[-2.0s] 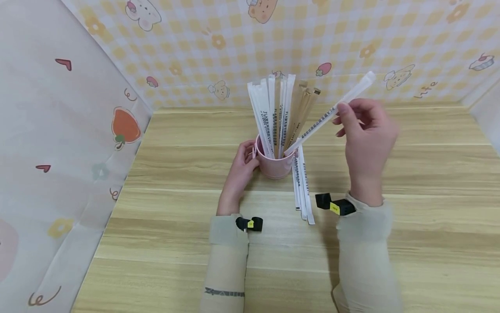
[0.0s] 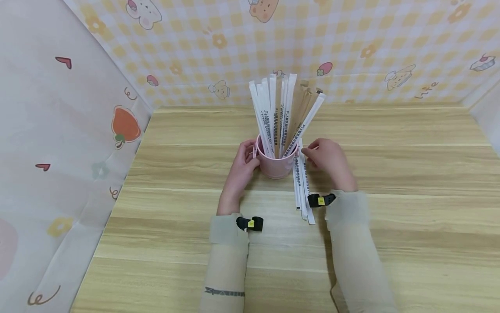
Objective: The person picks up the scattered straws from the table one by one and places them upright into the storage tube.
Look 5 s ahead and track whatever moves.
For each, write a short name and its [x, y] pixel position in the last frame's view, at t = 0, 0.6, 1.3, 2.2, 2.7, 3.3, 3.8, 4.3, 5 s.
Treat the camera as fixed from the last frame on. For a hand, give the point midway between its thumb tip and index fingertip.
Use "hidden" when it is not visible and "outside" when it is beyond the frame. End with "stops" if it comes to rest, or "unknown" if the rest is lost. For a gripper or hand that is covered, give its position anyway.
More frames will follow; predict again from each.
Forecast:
white paper-wrapped straw with black end mark: [305, 184] [304, 184] [310, 178] [341, 120] [371, 103] [330, 109] [301, 123] [295, 125] [294, 122]
right hand: [304, 152] [298, 163] [309, 160] [349, 107] [382, 100] [336, 104] [306, 116] [297, 121] [315, 122]

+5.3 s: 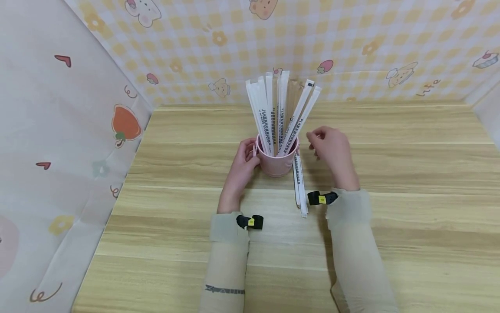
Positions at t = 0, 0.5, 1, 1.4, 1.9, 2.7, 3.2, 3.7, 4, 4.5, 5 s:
white paper-wrapped straw: [301, 180] [301, 180] [300, 180] [301, 178] [308, 167] [331, 117] [367, 101] [306, 120] [297, 125] [292, 124] [289, 120]
right hand: [307, 134] [298, 156] [297, 162] [299, 162] [306, 157] [329, 114] [364, 104] [314, 108] [296, 116] [287, 126] [287, 127]

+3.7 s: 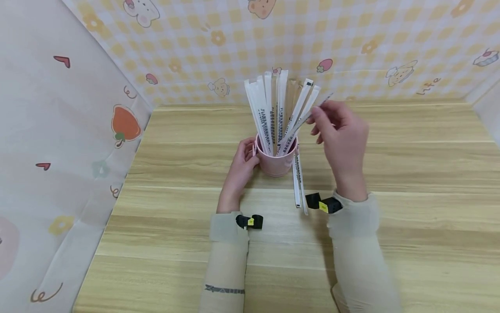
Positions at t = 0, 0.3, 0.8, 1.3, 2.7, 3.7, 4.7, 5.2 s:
white paper-wrapped straw: [305, 119] [296, 124] [291, 124] [288, 119] [296, 122] stops
white paper-wrapped straw: [301, 179] [301, 179] [301, 179] [301, 179] [300, 178] [307, 156] [348, 106] [327, 106]
right hand: [312, 108] [295, 116] [286, 125] [286, 127] [299, 152] [311, 136] [358, 97] [335, 101]

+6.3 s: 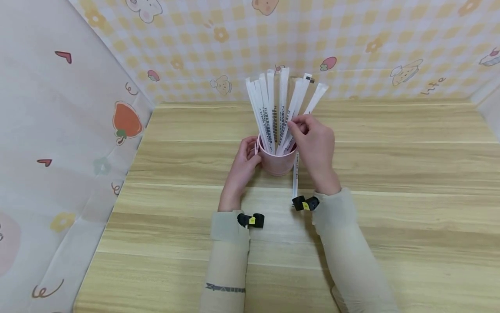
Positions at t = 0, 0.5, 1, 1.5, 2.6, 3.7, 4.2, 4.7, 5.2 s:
white paper-wrapped straw: [291, 120] [298, 125] [304, 125] [304, 125] [304, 125] [304, 125] [304, 125] [304, 125] hidden
white paper-wrapped straw with black end mark: [296, 173] [296, 173] [296, 173] [296, 173] [297, 174] [331, 132] [358, 107] [358, 102] [306, 122]
right hand: [289, 121] [297, 119] [323, 121] [302, 151] [300, 155] [332, 119] [358, 100] [353, 99] [312, 106]

